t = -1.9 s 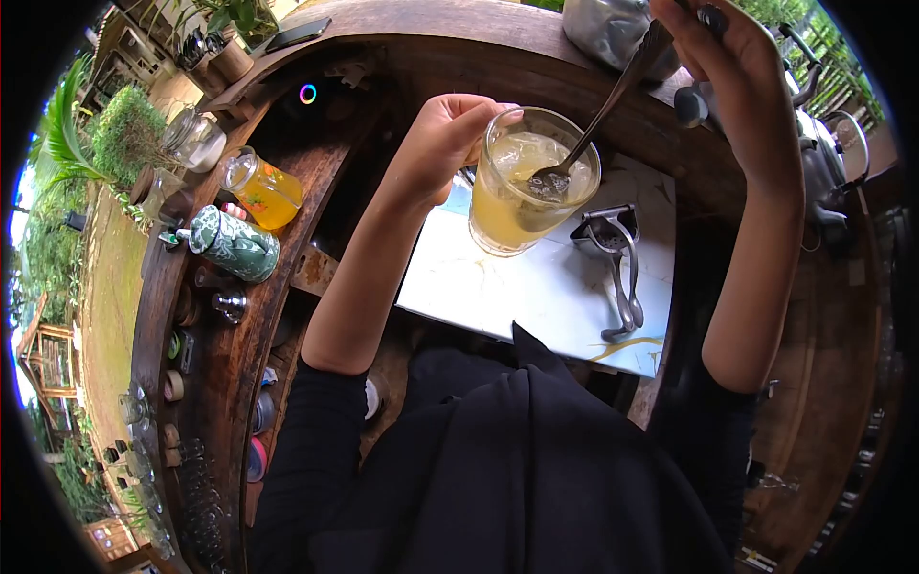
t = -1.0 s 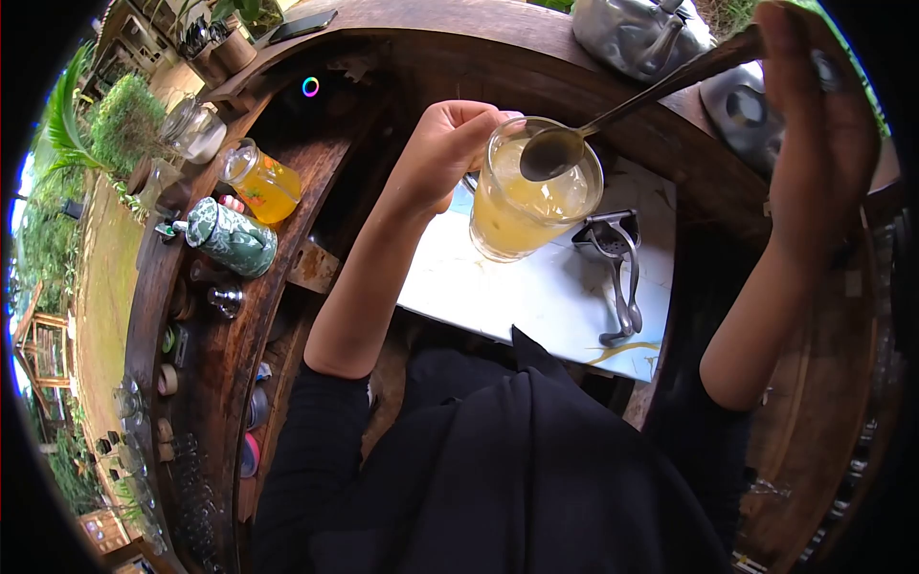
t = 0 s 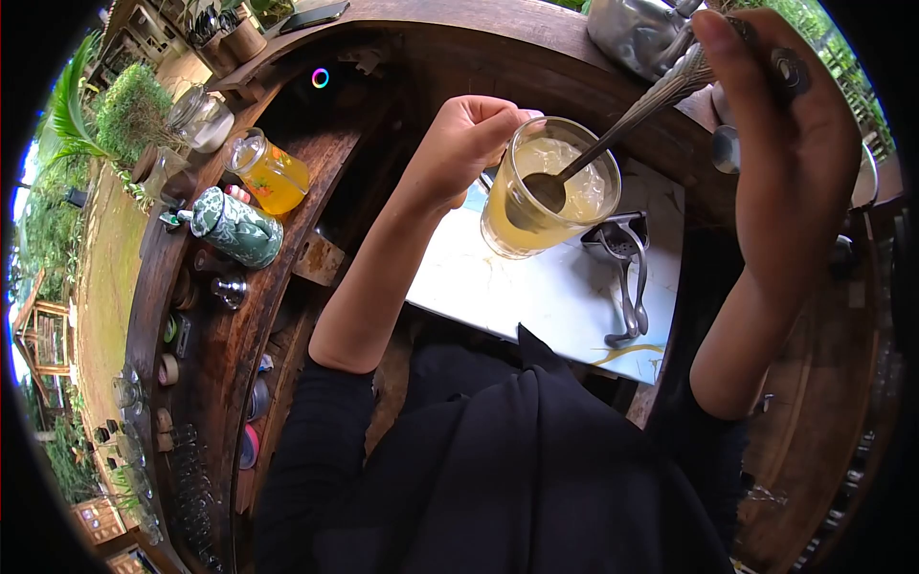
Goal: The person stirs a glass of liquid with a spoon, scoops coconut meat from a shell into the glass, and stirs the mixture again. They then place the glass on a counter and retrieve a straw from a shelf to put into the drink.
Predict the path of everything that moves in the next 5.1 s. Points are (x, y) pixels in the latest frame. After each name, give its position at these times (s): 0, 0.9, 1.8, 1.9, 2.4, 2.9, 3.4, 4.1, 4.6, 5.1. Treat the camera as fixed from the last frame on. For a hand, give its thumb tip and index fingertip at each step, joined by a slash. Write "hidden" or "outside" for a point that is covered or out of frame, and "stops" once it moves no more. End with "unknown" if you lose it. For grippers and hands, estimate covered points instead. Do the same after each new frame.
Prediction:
glass mug of iced yellow drink: (546, 187) (548, 183) (555, 180) (556, 178) (559, 171) (578, 177) (621, 202) (577, 199) (581, 186) (603, 157)
long metal spoon: (620, 128) (631, 135) (670, 126) (671, 124) (674, 119) (666, 147) (688, 192) (702, 225) (754, 194) (710, 154)
short metal spoon: (744, 132) (744, 144) (772, 144) (775, 143) (755, 141) (719, 169) (729, 216) (769, 230) (804, 244) (792, 190)
left hand: (530, 112)/(537, 135) (531, 112)/(532, 134) (543, 110)/(540, 133) (542, 108)/(542, 132) (543, 105)/(545, 126) (568, 121)/(567, 143) (614, 158)/(601, 177) (564, 157)/(546, 178) (563, 139)/(549, 164) (584, 92)/(577, 115)
right hand: (731, 30)/(723, 27) (718, 75)/(712, 38) (784, 73)/(763, 37) (791, 77)/(770, 39) (769, 67)/(750, 44) (726, 100)/(726, 118) (744, 159)/(742, 174) (739, 218)/(734, 227) (848, 242)/(840, 227) (825, 160)/(819, 134)

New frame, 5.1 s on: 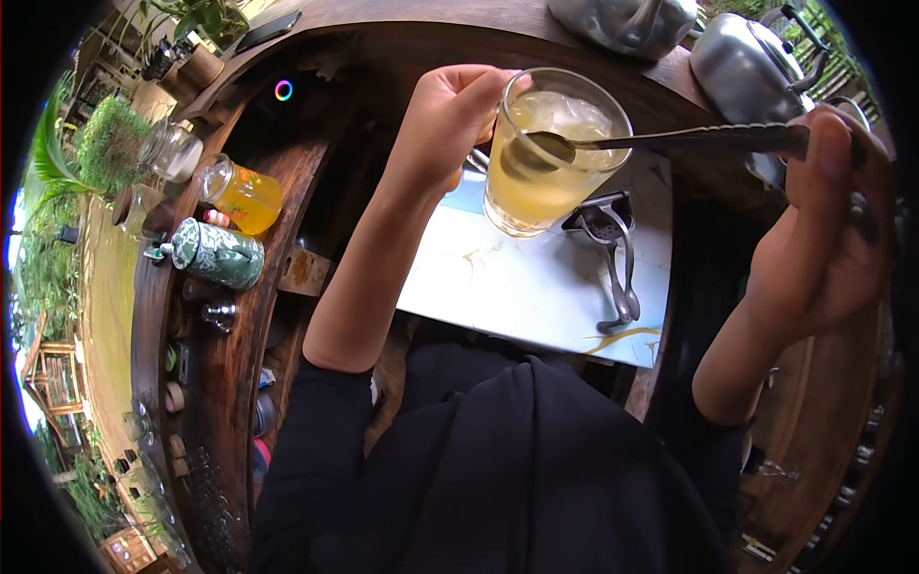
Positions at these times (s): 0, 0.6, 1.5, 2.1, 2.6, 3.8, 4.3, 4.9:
glass mug of iced yellow drink: (553, 151) (534, 165) (525, 165) (526, 164) (531, 167) (537, 156) (533, 154) (545, 159)
long metal spoon: (675, 139) (589, 179) (556, 171) (571, 172) (598, 163) (636, 121) (622, 97) (642, 99)
short metal spoon: (785, 179) (755, 215) (692, 171) (713, 154) (723, 157) (764, 125) (748, 109) (743, 122)
left hand: (521, 79)/(518, 106) (508, 88)/(508, 116) (502, 90)/(500, 119) (503, 87)/(503, 115) (510, 92)/(514, 118) (520, 84)/(511, 115) (512, 85)/(507, 112) (524, 93)/(523, 122)
right hand: (828, 140)/(818, 105) (664, 143)/(672, 130) (601, 129)/(614, 130) (633, 107)/(643, 117) (688, 96)/(684, 90) (767, 63)/(750, 26) (738, 28)/outside (755, 44)/(737, 21)

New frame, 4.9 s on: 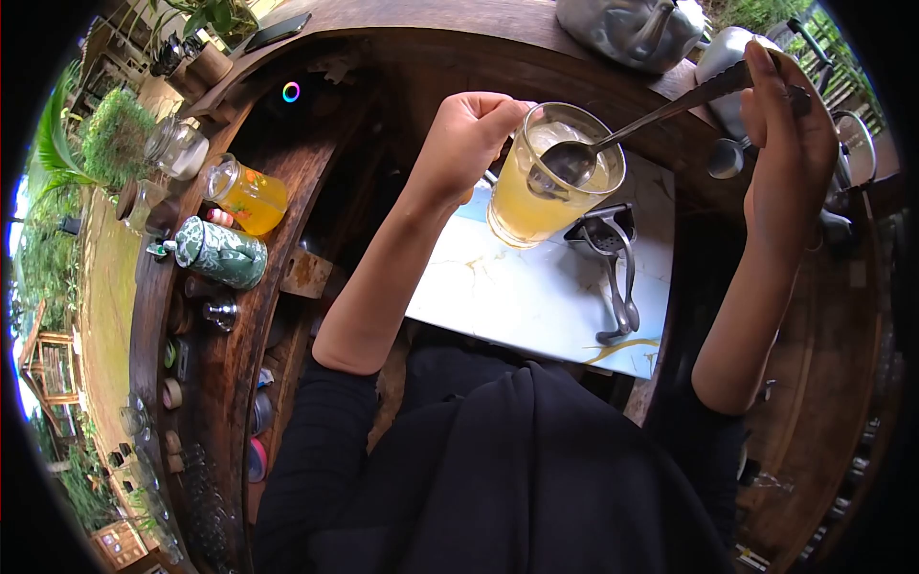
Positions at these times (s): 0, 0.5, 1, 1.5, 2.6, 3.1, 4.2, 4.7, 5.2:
glass mug of iced yellow drink: (551, 174) (579, 186) (609, 208) (566, 212) (593, 186) (574, 187) (565, 167) (556, 170) (551, 179)
long metal spoon: (649, 118) (667, 143) (684, 176) (691, 224) (708, 169) (656, 204) (602, 172) stops
short metal spoon: (747, 142) (729, 182) (728, 217) (708, 281) (813, 218) (798, 244) (762, 164) (761, 155) (745, 192)
left hand: (533, 108)/(532, 136) (564, 124)/(555, 151) (591, 157)/(564, 179) (545, 167)/(524, 189) (573, 111)/(558, 144) (549, 99)/(546, 120) (537, 75)/(540, 96) (533, 83)/(533, 103) (534, 92)/(528, 116)
right hand: (762, 66)/(745, 42) (746, 104)/(736, 106) (749, 153)/(743, 164) (740, 218)/(730, 228) (852, 190)/(852, 161) (817, 188)/(817, 144) (674, 118)/(670, 81) (694, 109)/(691, 67) (719, 100)/(710, 66)

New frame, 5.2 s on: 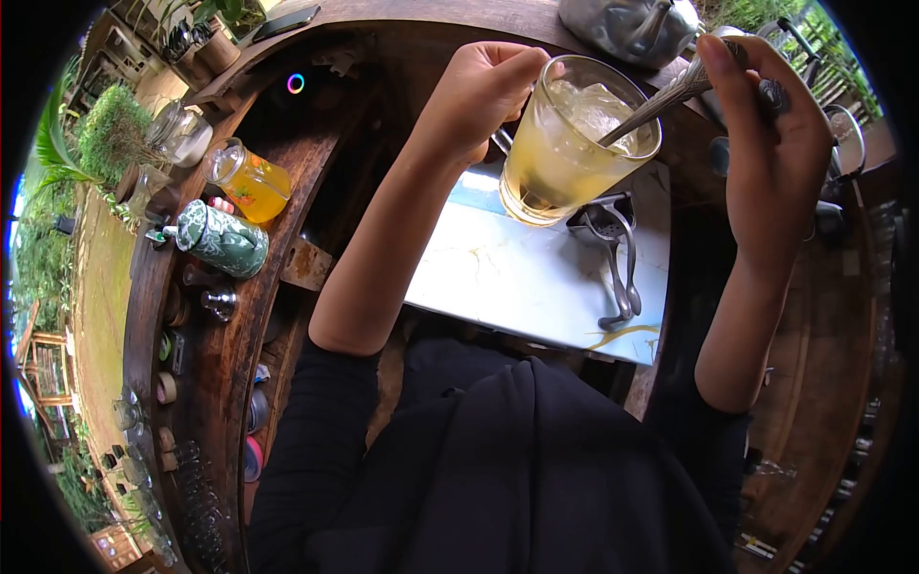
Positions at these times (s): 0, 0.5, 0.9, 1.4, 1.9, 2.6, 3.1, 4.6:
glass mug of iced yellow drink: (572, 141) (568, 145) (565, 150) (567, 153) (563, 155) (556, 165) (548, 165) (548, 159)
long metal spoon: (625, 126) (622, 125) (634, 122) (650, 117) (648, 122) (653, 128) (639, 116) (638, 87)
short metal spoon: (741, 135) (741, 135) (751, 141) (770, 137) (752, 148) (742, 157) (735, 144) (725, 104)
left hand: (557, 64)/(550, 86) (549, 62)/(547, 89) (556, 76)/(530, 105) (555, 84)/(533, 109) (545, 87)/(524, 114) (531, 100)/(521, 131) (522, 99)/(516, 132) (514, 96)/(517, 125)
right hand: (713, 62)/(705, 39) (712, 48)/(705, 30) (724, 56)/(716, 33) (747, 50)/(736, 27) (740, 68)/(728, 56) (747, 81)/(733, 72) (721, 53)/(711, 58) (738, 34)/(711, 11)

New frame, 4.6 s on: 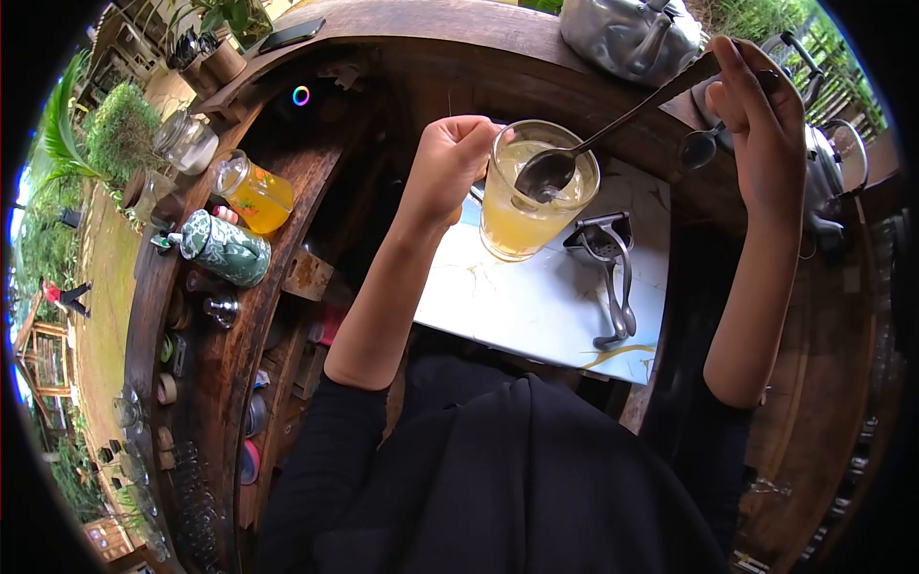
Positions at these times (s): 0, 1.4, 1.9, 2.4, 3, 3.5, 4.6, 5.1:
glass mug of iced yellow drink: (536, 189) (556, 219) (550, 244) (547, 239) (564, 211) (574, 175) (566, 173) (570, 166)
long metal spoon: (627, 116) (618, 169) (673, 215) (655, 219) (667, 228) (633, 188) (606, 173) (618, 166)
short metal spoon: (717, 132) (671, 194) (710, 255) (721, 248) (752, 224) (767, 211) (728, 155) (718, 153)
left hand: (503, 125)/(506, 155) (534, 172)/(513, 198) (530, 205)/(505, 222) (523, 205)/(498, 221) (541, 166)/(517, 190) (552, 107)/(531, 135) (551, 98)/(533, 128) (557, 93)/(540, 124)
right hand: (733, 58)/(706, 33) (676, 123)/(676, 140) (725, 201)/(720, 214) (692, 210)/(689, 217) (725, 220)/(738, 225) (701, 161)/(704, 150) (664, 130)/(662, 117) (692, 110)/(684, 99)

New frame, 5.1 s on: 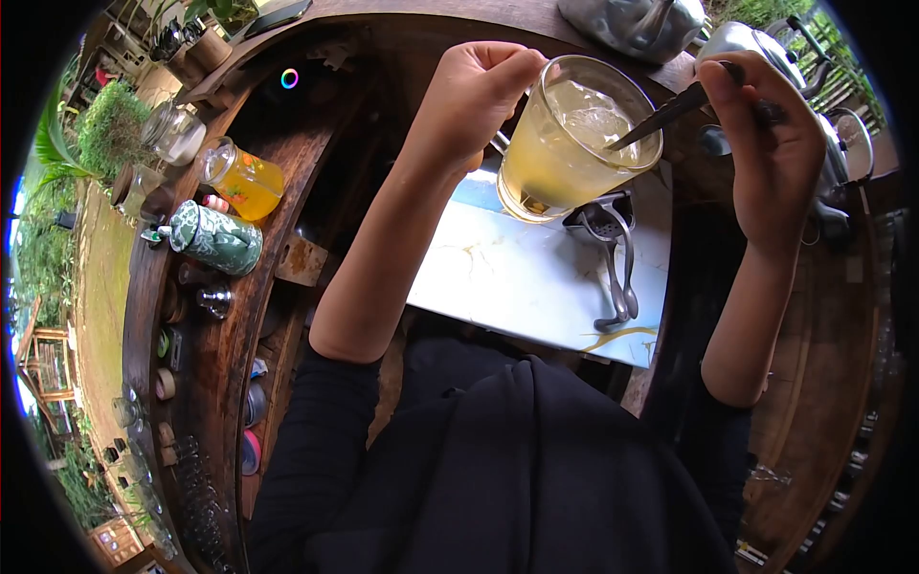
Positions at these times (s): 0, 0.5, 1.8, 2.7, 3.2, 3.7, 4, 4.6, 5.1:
glass mug of iced yellow drink: (573, 139) (573, 139) (565, 144) (564, 153) (569, 160) (569, 199) (572, 212) (547, 222) (549, 223)
long metal spoon: (627, 139) (643, 136) (674, 132) (679, 116) (658, 139) (642, 156) (662, 168) (686, 213) (679, 220)
short metal spoon: (738, 129) (748, 134) (765, 140) (761, 130) (721, 161) (689, 184) (700, 205) (707, 261) (700, 266)
left hand: (557, 59)/(538, 93) (559, 58)/(540, 91) (549, 71)/(521, 101) (547, 86)/(525, 115) (554, 98)/(528, 125) (559, 149)/(536, 173) (557, 172)/(533, 192) (528, 183)/(493, 197) (528, 184)/(493, 199)
right hand: (709, 80)/(700, 68) (757, 83)/(742, 57) (798, 89)/(785, 55) (804, 79)/(781, 61) unknown

